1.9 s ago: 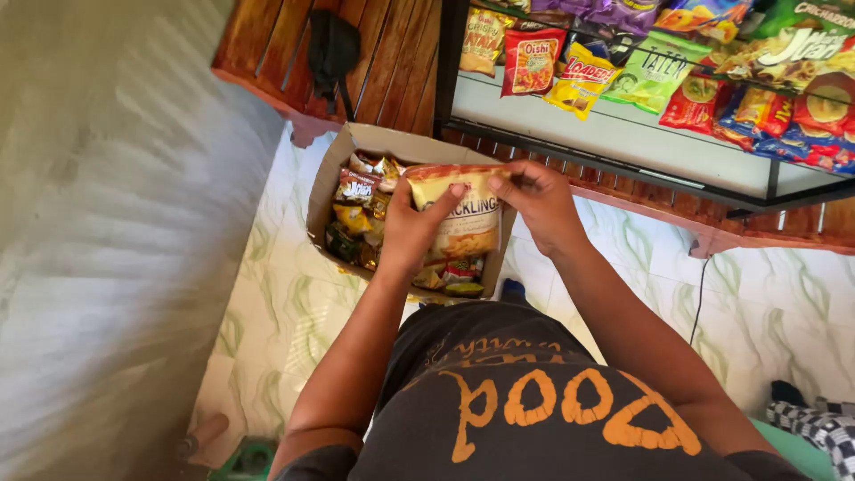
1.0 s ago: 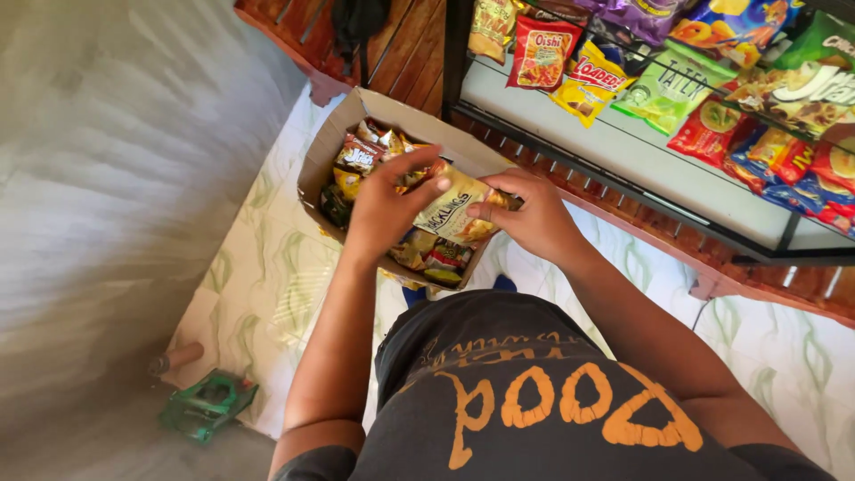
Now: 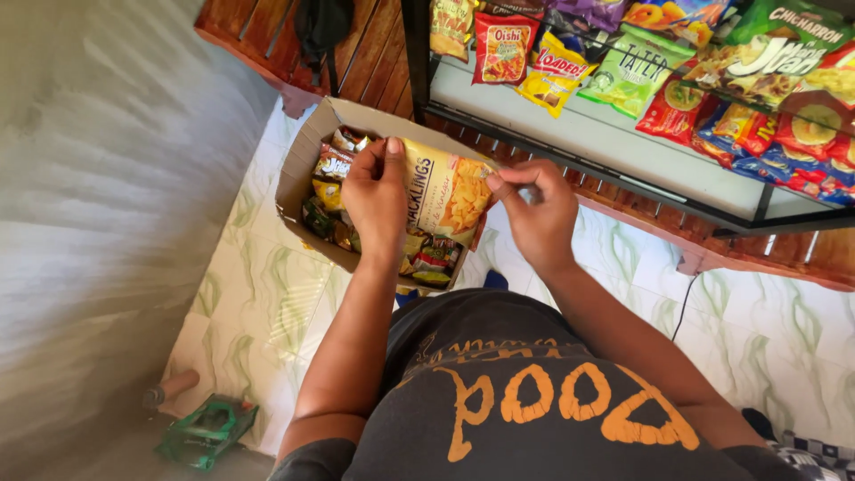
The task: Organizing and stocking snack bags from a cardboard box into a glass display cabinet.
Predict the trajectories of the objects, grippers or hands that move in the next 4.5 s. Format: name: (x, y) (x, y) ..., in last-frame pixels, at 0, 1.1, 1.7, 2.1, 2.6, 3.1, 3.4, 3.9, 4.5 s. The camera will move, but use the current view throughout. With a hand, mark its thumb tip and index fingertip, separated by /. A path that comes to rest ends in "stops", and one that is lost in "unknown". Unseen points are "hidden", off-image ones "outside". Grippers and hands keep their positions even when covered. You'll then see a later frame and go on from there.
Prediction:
cream Oishi Cracklings bag: (442, 192) (451, 192) (459, 193) (473, 194) (535, 211) (557, 251) (523, 220) (504, 202) (604, 202)
left hand: (394, 142)/(398, 142) (395, 146)/(398, 154) (403, 162)/(410, 176) (420, 159)/(424, 168) (507, 167)/(496, 178) (562, 220)/(549, 202) (524, 255)/(495, 214) (498, 217)/(492, 194) (601, 185)/(594, 182)
right hand: (494, 182)/(506, 178) (497, 186)/(493, 182) (517, 177)/(516, 174) (530, 177)/(532, 175) (598, 200)/(590, 196) (551, 263)/(546, 223) (524, 231)/(521, 200) (528, 195)/(519, 188) (646, 191)/(625, 188)

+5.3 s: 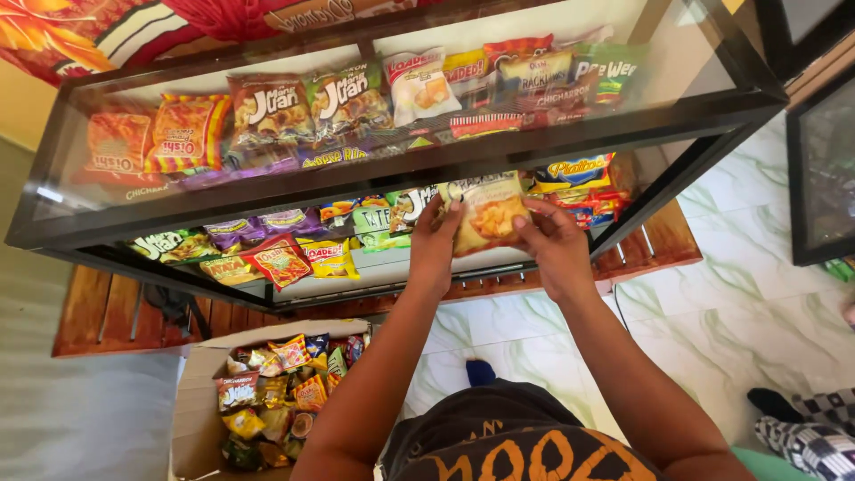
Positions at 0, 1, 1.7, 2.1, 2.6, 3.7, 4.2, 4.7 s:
cream Oishi Cracklings bag: (485, 211) (503, 81) (508, 53) (506, 55) (503, 49) hidden hidden hidden
left hand: (454, 207)/(444, 196) (474, 141)/(458, 119) (489, 92)/(469, 76) (487, 108)/(460, 79) (499, 138)/(496, 114) (337, 338)/(318, 329) outside (207, 459)/(200, 459)
right hand: (522, 221)/(525, 203) (550, 115)/(546, 87) (526, 96)/(551, 55) (515, 92)/(542, 54) (526, 90)/(534, 58) (360, 320)/(346, 304) (258, 455)/(239, 451) (260, 415)/(256, 410)

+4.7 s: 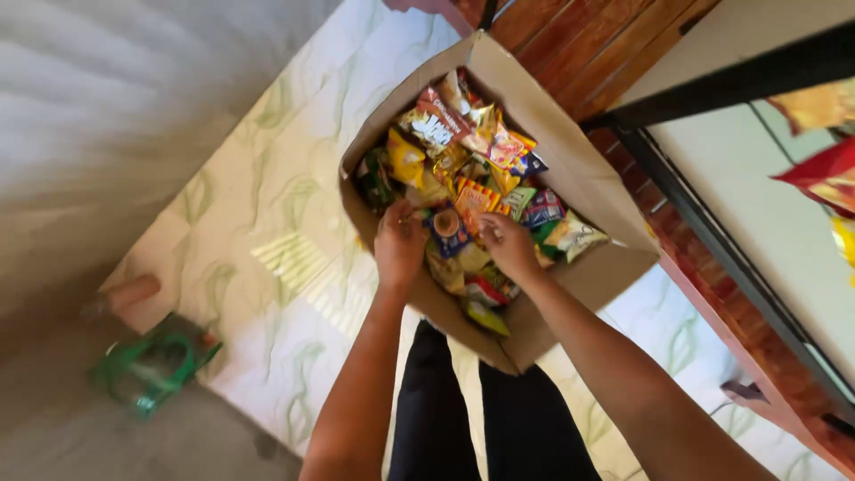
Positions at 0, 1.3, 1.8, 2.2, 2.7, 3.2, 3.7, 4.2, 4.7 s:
brown Mang Juan chicharron bag: (434, 122) (460, 214) (556, 355) (667, 417) outside outside outside (703, 478) (762, 450)
left hand: (416, 213)/(404, 201) (466, 220)/(455, 181) (590, 389)/(587, 352) outside/(736, 446) outside outside outside outside outside/(794, 471)
right hand: (489, 221)/(485, 207) (490, 234)/(498, 196) (591, 429)/(585, 381) outside/(717, 452) outside outside outside outside outside

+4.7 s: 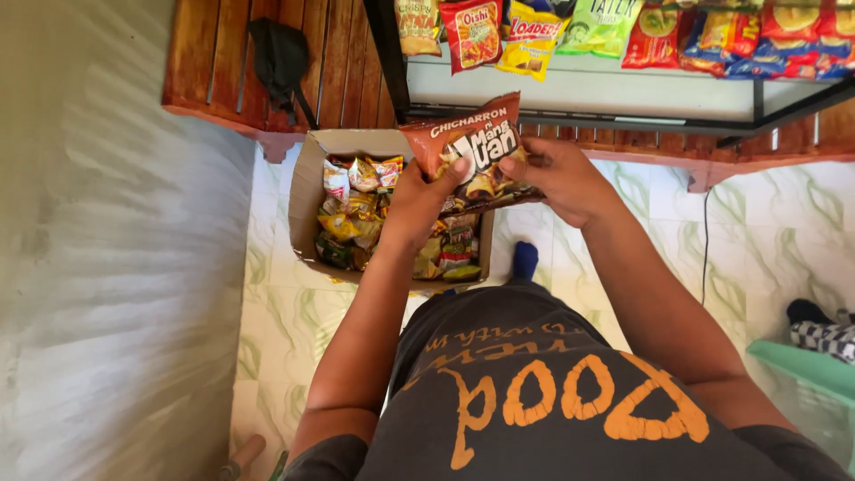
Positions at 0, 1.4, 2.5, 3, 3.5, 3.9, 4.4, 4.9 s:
brown Mang Juan chicharron bag: (476, 156) (497, 127) (508, 150) (493, 145) (509, 149) (507, 168) (513, 139) (561, 149)
left hand: (464, 161)/(458, 147) (477, 192)/(455, 108) (496, 170)/(402, 78) (460, 126)/(430, 88) (519, 118)/(518, 109) (499, 119)/(487, 77) (498, 153)/(482, 115) (538, 145)/(529, 124)
right hand: (507, 163)/(496, 150) (527, 176)/(513, 110) (534, 149)/(526, 125) (519, 140)/(526, 132) (506, 154)/(520, 117) (508, 154)/(509, 141) (581, 114)/(574, 97) (649, 110)/(621, 113)

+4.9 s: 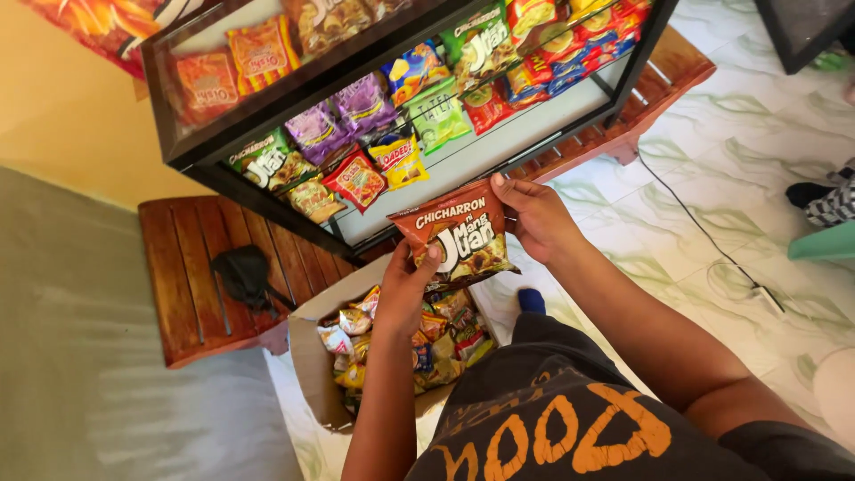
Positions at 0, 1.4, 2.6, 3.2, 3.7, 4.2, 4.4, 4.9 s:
brown Mang Juan chicharron bag: (458, 238) outside outside outside outside outside outside hidden
left hand: (433, 249)/(427, 230) outside outside outside outside outside outside (527, 127)/(509, 119)
right hand: (500, 177)/(487, 186) outside outside outside outside outside outside (549, 97)/(539, 77)

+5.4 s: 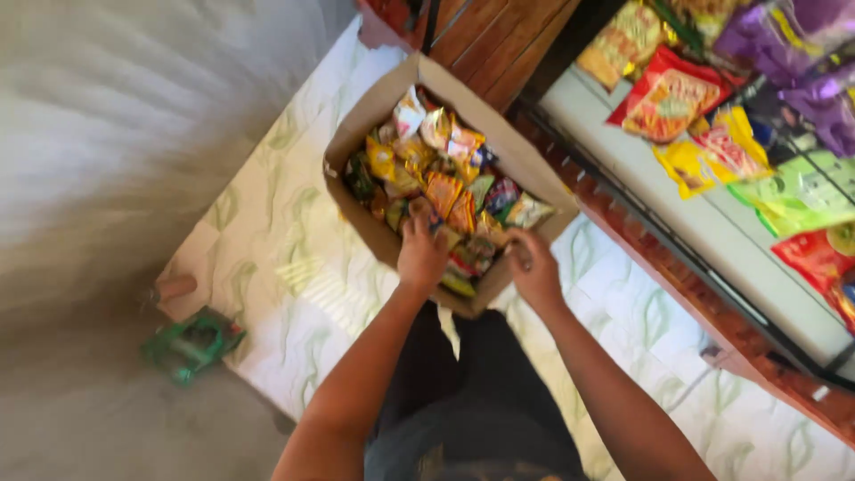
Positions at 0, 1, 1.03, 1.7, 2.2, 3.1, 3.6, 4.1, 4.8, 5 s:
yellow Oishi Crispy Patata bag: (436, 128) (443, 144) (441, 148) (450, 229) (493, 304) (482, 351) (504, 305) (502, 347) (532, 310) (529, 311)
left hand: (443, 238)/(420, 212) (422, 154)/(406, 138) (421, 155)/(405, 137) (438, 216)/(443, 197) (484, 255)/(483, 249) (487, 285)/(491, 283) (481, 313)/(495, 258) (487, 357)/(498, 303) (508, 328)/(512, 278) (507, 324)/(508, 278)
right hand: (512, 250)/(513, 231) (450, 160)/(456, 159) (450, 164)/(457, 164) (455, 251)/(486, 221) (508, 318)/(528, 293) (467, 338)/(506, 287) (518, 291)/(530, 275) (560, 304)/(560, 286) (531, 329)/(549, 293) (533, 336)/(544, 296)

